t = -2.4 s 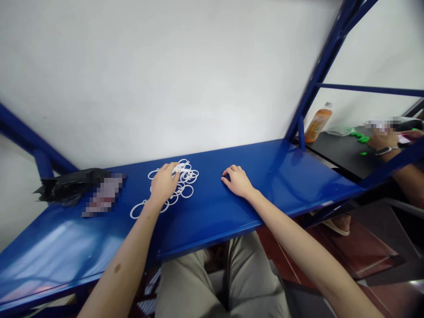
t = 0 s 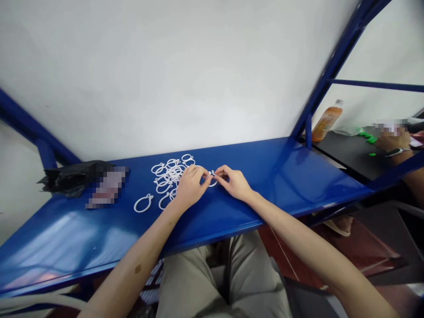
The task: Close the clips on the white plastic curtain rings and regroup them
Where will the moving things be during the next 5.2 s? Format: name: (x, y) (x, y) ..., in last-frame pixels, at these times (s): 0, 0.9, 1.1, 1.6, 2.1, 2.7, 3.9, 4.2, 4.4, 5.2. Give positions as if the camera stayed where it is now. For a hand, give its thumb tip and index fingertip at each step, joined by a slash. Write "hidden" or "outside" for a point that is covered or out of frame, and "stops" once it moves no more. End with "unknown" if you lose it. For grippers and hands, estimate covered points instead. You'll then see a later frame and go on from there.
white plastic curtain ring: (211, 179) (214, 181) (233, 168) (239, 168) (240, 168) stops
white plastic curtain ring: hidden hidden hidden hidden hidden (204, 182) (216, 182) (216, 187) (216, 188) (240, 163)
left hand: (210, 175)/(208, 178) (210, 180)/(209, 178) (199, 177)/(196, 173) (193, 174)/(191, 176) (190, 175)/(193, 175) (204, 177)/(206, 177) (209, 177)/(208, 179) (207, 177)/(208, 180) (206, 178)/(207, 182) (186, 176)/(190, 171)
right hand: (215, 178)/(215, 175) (217, 176)/(214, 178) (234, 164)/(230, 165) (234, 166)/(233, 166) (233, 167)/(232, 170) (215, 181)/(215, 177) (217, 178)/(220, 180) (214, 182)/(217, 184) (214, 184)/(216, 186) (243, 160)/(239, 161)

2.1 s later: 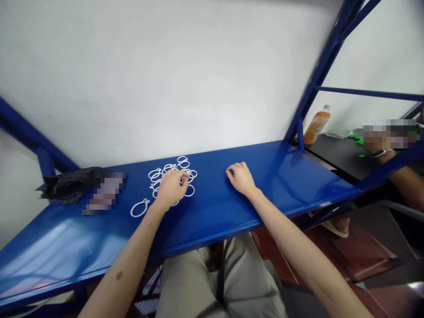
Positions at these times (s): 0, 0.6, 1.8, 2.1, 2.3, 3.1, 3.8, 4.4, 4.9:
white plastic curtain ring: hidden (199, 185) (210, 185) (210, 190) (211, 191) (235, 166) stops
left hand: (186, 179)/(189, 179) (199, 180)/(201, 180) (204, 181)/(203, 182) (202, 181)/(203, 183) (201, 182)/(203, 186) (182, 180)/(186, 175) (187, 176)/(186, 173) (183, 174)/(184, 173) (188, 172)/(188, 170)
right hand: (228, 171)/(227, 173) (210, 184)/(211, 180) (212, 181)/(215, 184) (209, 185)/(212, 187) (209, 187)/(211, 190) (238, 164)/(235, 165) stops

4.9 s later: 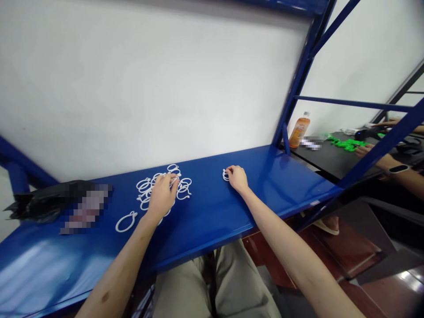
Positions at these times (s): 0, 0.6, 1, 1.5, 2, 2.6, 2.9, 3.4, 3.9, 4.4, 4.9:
white plastic curtain ring: hidden hidden (185, 184) (194, 186) (196, 192) (217, 169) (229, 170) (223, 170) stops
white plastic curtain ring: hidden hidden hidden hidden hidden hidden hidden (182, 182) (190, 188) (196, 191) (229, 166)
left hand: (178, 180)/(178, 179) (183, 183)/(183, 182) (183, 184)/(185, 182) (193, 182)/(195, 181) (191, 189)/(197, 188) (189, 187)/(192, 182) (187, 196)/(192, 191) (180, 183)/(185, 177) (190, 183)/(190, 179) (191, 187)/(190, 183) (184, 189)/(187, 188)
right hand: (228, 170)/(226, 171) (228, 170)/(227, 172) (229, 169)/(228, 171) (198, 189)/(196, 184) (201, 191)/(195, 190) (220, 166)/(219, 168) (233, 168)/(232, 168) (232, 165)/(232, 168) (194, 184)/(191, 184) (199, 185)/(197, 186) (228, 163)/(226, 165)

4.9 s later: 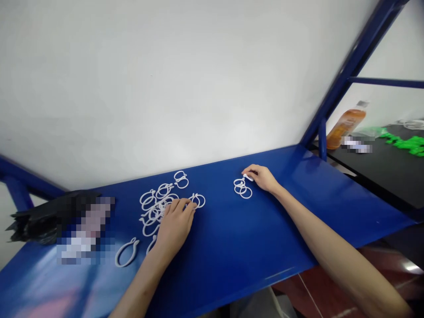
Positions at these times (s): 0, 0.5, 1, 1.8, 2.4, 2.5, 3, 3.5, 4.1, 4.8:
white plastic curtain ring: hidden hidden (200, 226) (232, 191) (249, 186) (250, 187) (250, 187) (250, 187) (250, 187) hidden
white plastic curtain ring: hidden hidden (197, 207) (197, 207) (197, 207) (198, 211) (206, 215) (209, 222) (223, 203) (254, 189)
left hand: (193, 209)/(196, 206) (195, 207)/(196, 207) (204, 213)/(203, 208) (203, 213)/(203, 200) (201, 214)/(199, 209) (200, 214)/(199, 212) (204, 216)/(207, 211) (201, 214)/(203, 212) (202, 213)/(204, 205) (198, 212)/(200, 213)
right hand: (246, 173)/(243, 175) (250, 168)/(245, 168) (209, 205)/(211, 205) (234, 190)/(235, 190) (256, 184)/(251, 181) (257, 183)/(253, 180) (210, 205)/(206, 202) (209, 213)/(209, 213) (224, 194)/(222, 194) (257, 182)/(256, 183)

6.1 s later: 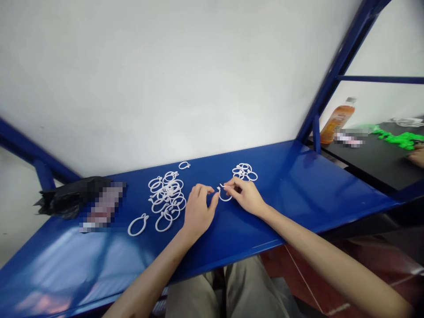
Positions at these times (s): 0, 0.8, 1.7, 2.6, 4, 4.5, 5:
white plastic curtain ring: (225, 194) (238, 173) (244, 170) hidden hidden hidden hidden
white plastic curtain ring: (184, 165) (184, 165) hidden (211, 194) (240, 168) hidden hidden
white plastic curtain ring: hidden hidden hidden hidden (180, 180) (206, 190) (213, 186)
left hand: (216, 193)/(215, 194) (209, 181)/(207, 181) (216, 196)/(219, 196) (210, 190)/(209, 191) (184, 184)/(188, 178) (209, 192)/(210, 182) (206, 189)/(206, 184)
right hand: (225, 187)/(225, 189) (241, 170)/(234, 169) (248, 166)/(246, 168) (213, 191)/(213, 193) (239, 164)/(237, 163) (213, 193)/(209, 190) (216, 183)/(214, 183)

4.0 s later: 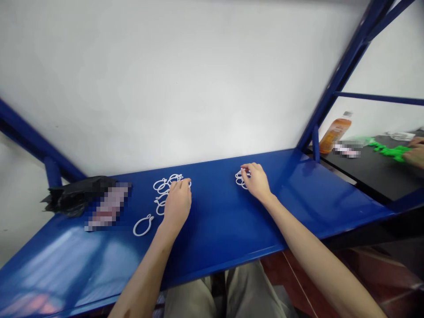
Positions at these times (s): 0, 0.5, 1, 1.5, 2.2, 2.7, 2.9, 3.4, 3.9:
white plastic curtain ring: (185, 183) (211, 194) (218, 190) (214, 197) (216, 198) (243, 170) stops
white plastic curtain ring: hidden hidden hidden hidden hidden (204, 200) (205, 201) (214, 195) (215, 195)
left hand: (189, 188)/(193, 182) (213, 196)/(215, 186) (210, 193)/(210, 188) (209, 193)/(211, 197) (211, 192)/(214, 191) (210, 199)/(200, 192) (211, 200)/(203, 192) (216, 201)/(215, 182) (212, 191)/(214, 193)
right hand: (242, 170)/(240, 169) (217, 197)/(213, 194) (221, 187)/(218, 187) (218, 192)/(216, 197) (218, 193)/(215, 192) (246, 165)/(247, 168) (248, 166)/(248, 168) (223, 185)/(222, 184) (217, 192)/(219, 193)

